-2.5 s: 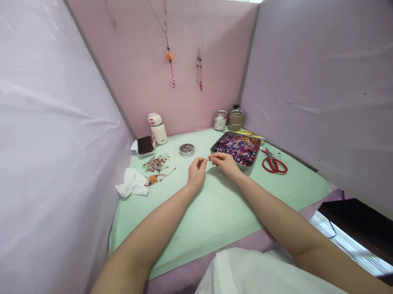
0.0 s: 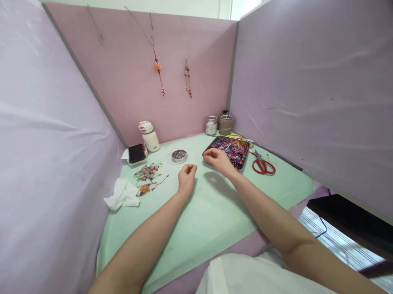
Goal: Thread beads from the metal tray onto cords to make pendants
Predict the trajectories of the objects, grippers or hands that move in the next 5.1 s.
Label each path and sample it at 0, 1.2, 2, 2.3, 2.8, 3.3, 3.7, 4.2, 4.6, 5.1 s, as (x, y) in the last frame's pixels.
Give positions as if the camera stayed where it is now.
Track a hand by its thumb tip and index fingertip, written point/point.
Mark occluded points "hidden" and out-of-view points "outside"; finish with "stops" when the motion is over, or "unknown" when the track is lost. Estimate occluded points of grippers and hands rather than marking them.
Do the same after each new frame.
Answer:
thin pale cord with small beads: (196, 168) (197, 168) (200, 168) (201, 167) (201, 167) (204, 169) (205, 170) (205, 168) (195, 171) (191, 174)
small bead: (203, 155) (203, 164) (202, 167) hidden hidden hidden hidden hidden hidden hidden
left hand: (196, 166)/(196, 168) (197, 166)/(196, 168) (200, 168)/(199, 170) (193, 162)/(199, 166) (200, 166)/(199, 168) (191, 161)/(202, 166) (201, 172)/(201, 166) (202, 168)/(202, 168) (189, 155)/(189, 155) (170, 152)/(171, 150)
right hand: (205, 157)/(204, 156) (204, 164)/(205, 162) (203, 167)/(203, 165) (204, 164)/(203, 164) (205, 164)/(204, 165) (207, 163)/(206, 164) (207, 162)/(206, 163) (208, 160)/(207, 161) (211, 155)/(210, 154) (200, 167)/(197, 164)

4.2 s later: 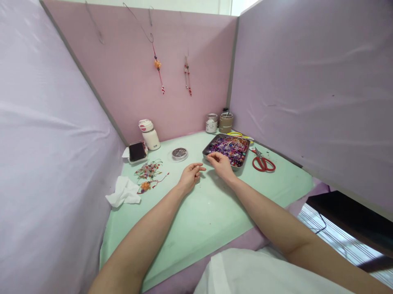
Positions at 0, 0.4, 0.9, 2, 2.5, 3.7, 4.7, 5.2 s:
thin pale cord with small beads: (204, 166) (195, 168) (191, 171) (197, 172) (196, 171) (198, 172) (195, 174) (197, 178)
left hand: (202, 166)/(202, 165) (189, 152)/(189, 153) (171, 149)/(171, 148) (195, 159)/(194, 157) (196, 161)/(193, 155) (197, 164)/(196, 157) (190, 162)/(188, 162) (190, 177)/(189, 179)
right hand: (208, 157)/(207, 159) (211, 153)/(210, 152) (200, 165)/(197, 161) (206, 160)/(204, 162) (209, 159)/(206, 161) (208, 161)/(205, 162) (210, 167)/(207, 168) (209, 168)/(206, 170)

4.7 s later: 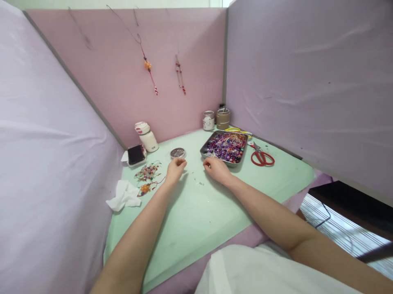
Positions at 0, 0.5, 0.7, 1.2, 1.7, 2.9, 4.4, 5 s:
thin pale cord with small beads: (193, 173) (196, 178) (196, 179) (193, 179) (195, 181) (195, 181) (205, 172) (199, 170)
left hand: (187, 161)/(186, 161) (189, 176)/(188, 179) (187, 177)/(189, 179) stops
right hand: (207, 165)/(205, 167) (207, 167)/(204, 168) (206, 167)/(203, 169) (206, 170)/(202, 172) (205, 171)/(202, 173) (196, 174)/(194, 176) (203, 154)/(206, 156) (206, 155)/(206, 157)

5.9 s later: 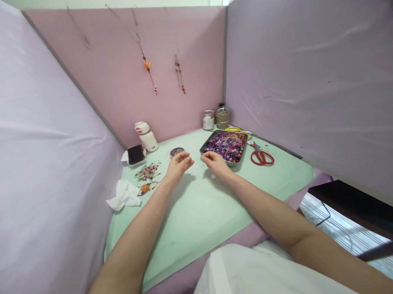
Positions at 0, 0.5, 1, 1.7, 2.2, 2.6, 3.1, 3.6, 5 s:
left hand: (191, 157)/(188, 155) (194, 158)/(190, 156) (196, 160)/(193, 158) (189, 154)/(186, 153) (190, 155)/(186, 152) (198, 162)/(194, 155) (198, 163)/(195, 159) (197, 164)/(197, 161) (192, 159)/(192, 158)
right hand: (202, 158)/(203, 159) (199, 161)/(201, 162) (195, 167)/(196, 168) (194, 173)/(194, 174) (195, 169)/(196, 169) (199, 160)/(201, 161) stops

